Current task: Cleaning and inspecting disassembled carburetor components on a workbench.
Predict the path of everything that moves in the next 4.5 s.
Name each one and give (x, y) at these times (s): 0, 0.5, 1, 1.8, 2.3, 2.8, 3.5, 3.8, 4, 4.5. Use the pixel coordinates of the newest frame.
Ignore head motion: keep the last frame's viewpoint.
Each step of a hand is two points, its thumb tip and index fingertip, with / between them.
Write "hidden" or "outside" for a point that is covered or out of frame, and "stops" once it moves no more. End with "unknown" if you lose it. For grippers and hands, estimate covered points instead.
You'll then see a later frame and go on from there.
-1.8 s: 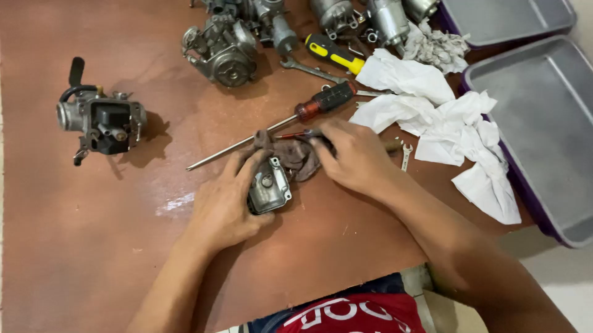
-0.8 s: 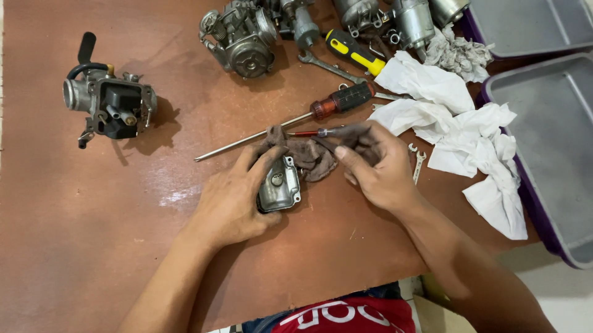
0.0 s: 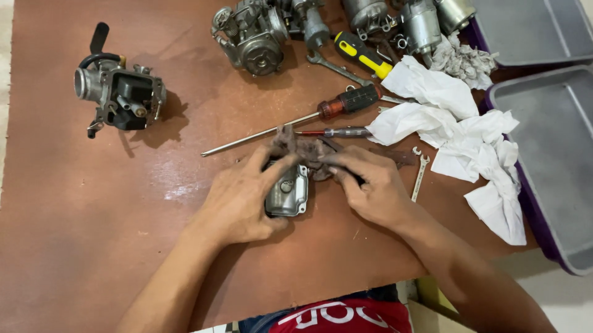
metal carburetor float bowl: (287, 191) (290, 193) (295, 196) (293, 198) (272, 183) (276, 183) (272, 199) (277, 198) stops
left hand: (281, 224)/(293, 159) (283, 227)/(292, 152) (285, 231)/(301, 158) (309, 224)/(301, 155) (282, 203)/(275, 135) (284, 189)/(294, 144) (298, 239)/(281, 162) (297, 228)/(286, 163) (297, 225)/(284, 161) (288, 215)/(277, 164)
right hand: (335, 165)/(324, 162) (330, 173)/(321, 173) (315, 195)/(313, 174) (325, 198)/(313, 178) (321, 164)/(320, 159) (322, 174)/(313, 164) (329, 174)/(329, 164) (332, 171)/(321, 163) (321, 176)/(317, 169) (313, 176)/(306, 169)

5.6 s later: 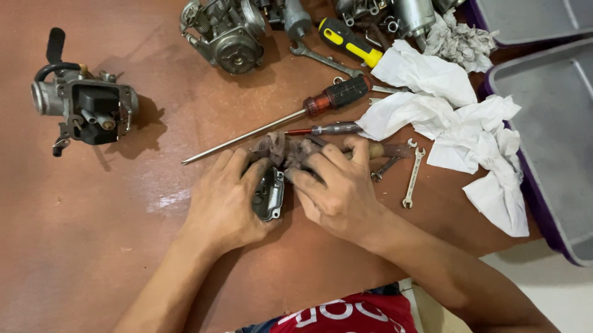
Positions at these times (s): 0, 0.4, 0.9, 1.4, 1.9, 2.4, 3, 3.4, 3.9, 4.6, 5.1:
metal carburetor float bowl: (268, 194) (268, 195) (268, 195) (267, 195) (267, 194) (267, 194) (279, 195) (279, 191) (274, 185) (278, 188) (284, 194)
dirty brown rag: (285, 151) (286, 151) (286, 152) (288, 152) (294, 156) (294, 156) (305, 151) (322, 136) (310, 135) stops
left hand: (275, 212)/(262, 158) (274, 211)/(263, 158) (276, 214)/(262, 158) (275, 213)/(265, 159) (280, 216)/(262, 157) (273, 215)/(262, 159) (285, 219)/(276, 160) (289, 208)/(274, 153) (282, 198)/(269, 146) (286, 192)/(270, 149) (283, 185)/(276, 155)
right hand: (297, 175)/(288, 167) (296, 175)/(288, 166) (300, 175)/(291, 173) (302, 174)/(297, 173) (322, 142)/(323, 135) (317, 149)/(316, 137) (332, 138)/(330, 130) (371, 107)/(367, 98) (314, 160)/(309, 158) (290, 171)/(286, 173) (281, 171)/(289, 178)

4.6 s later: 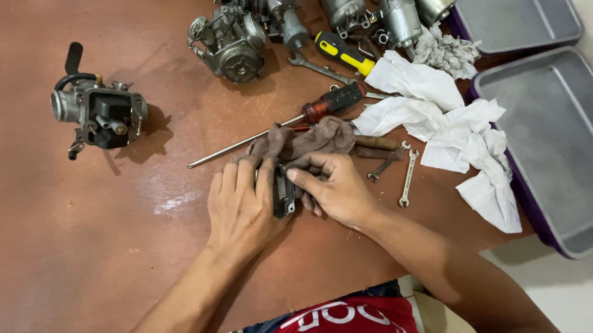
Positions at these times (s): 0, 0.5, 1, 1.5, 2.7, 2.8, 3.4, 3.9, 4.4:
metal carburetor float bowl: (283, 191) (288, 196) (291, 199) (292, 204) stops
left hand: (290, 195)/(274, 155) (288, 188)/(280, 160) (296, 197)/(276, 149) (293, 197)/(281, 153) (300, 204)/(290, 154) (299, 203)/(289, 154) (299, 203)/(287, 156) (300, 204)/(286, 149) (303, 207)/(286, 156)
right hand: (293, 175)/(290, 177) (285, 175)/(293, 181) (279, 180)/(296, 184) (282, 186)/(299, 189) (287, 191)/(306, 196) (291, 193)/(307, 198) (288, 189)/(305, 194) (313, 182)/(309, 178) (302, 191)/(302, 193)

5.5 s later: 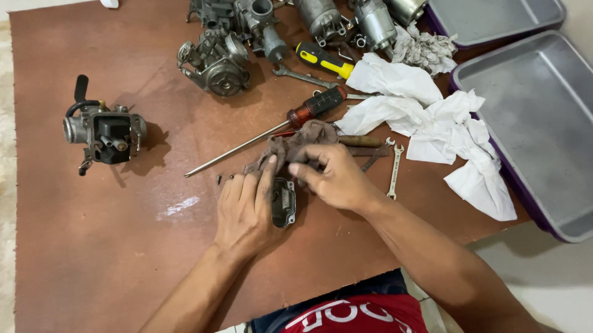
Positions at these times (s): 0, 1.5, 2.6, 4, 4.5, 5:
left hand: (289, 197)/(273, 153) (302, 207)/(249, 141) (280, 225)/(264, 141) (282, 231)/(285, 170) (285, 231)/(275, 197) (280, 235)/(270, 200)
right hand: (293, 170)/(292, 176) (303, 184)/(308, 184) (321, 182)/(306, 178) (300, 188)/(303, 187) (297, 190)/(306, 192) (292, 184)/(304, 190)

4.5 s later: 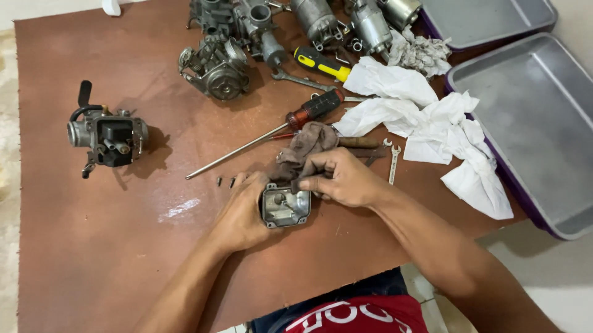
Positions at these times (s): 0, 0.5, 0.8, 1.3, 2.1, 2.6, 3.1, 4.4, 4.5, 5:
left hand: (287, 227)/(277, 194) (283, 231)/(272, 198) (281, 235)/(271, 199) (276, 231)/(270, 196) (278, 234)/(273, 198) (278, 237)/(273, 198) (276, 238)/(276, 196) (278, 237)/(275, 199) (276, 238)/(274, 202) (283, 242)/(279, 199)
right hand: (298, 186)/(307, 189) (294, 181)/(306, 187) (289, 181)/(304, 189) (287, 185)/(301, 186) (287, 185)/(305, 191) (293, 189)/(303, 194) (312, 161)/(313, 165) (300, 192)/(300, 193) (301, 193)/(302, 194) (298, 197)/(301, 199)

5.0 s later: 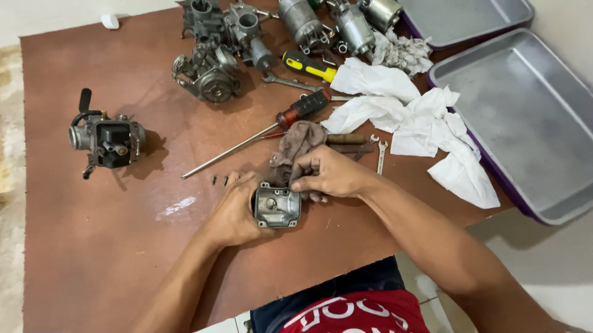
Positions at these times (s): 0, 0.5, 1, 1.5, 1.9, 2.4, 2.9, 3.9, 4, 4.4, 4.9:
left hand: (279, 233)/(274, 192) (271, 231)/(273, 192) (273, 231)/(273, 194) (275, 230)/(274, 191) (271, 231)/(271, 193) (271, 233)/(274, 190) (272, 233)/(272, 190) (279, 231)/(268, 151) (280, 227)/(256, 143) (284, 231)/(272, 152) (285, 229)/(271, 168)
right hand: (291, 189)/(295, 191) (289, 191)/(295, 190) (281, 187)/(297, 186) (301, 166)/(306, 172) (302, 175)/(302, 176) (297, 181)/(292, 175) (287, 182)/(294, 186) (269, 184)/(276, 183) (267, 183)/(271, 180) (262, 186)/(270, 183) (262, 187)/(274, 187)

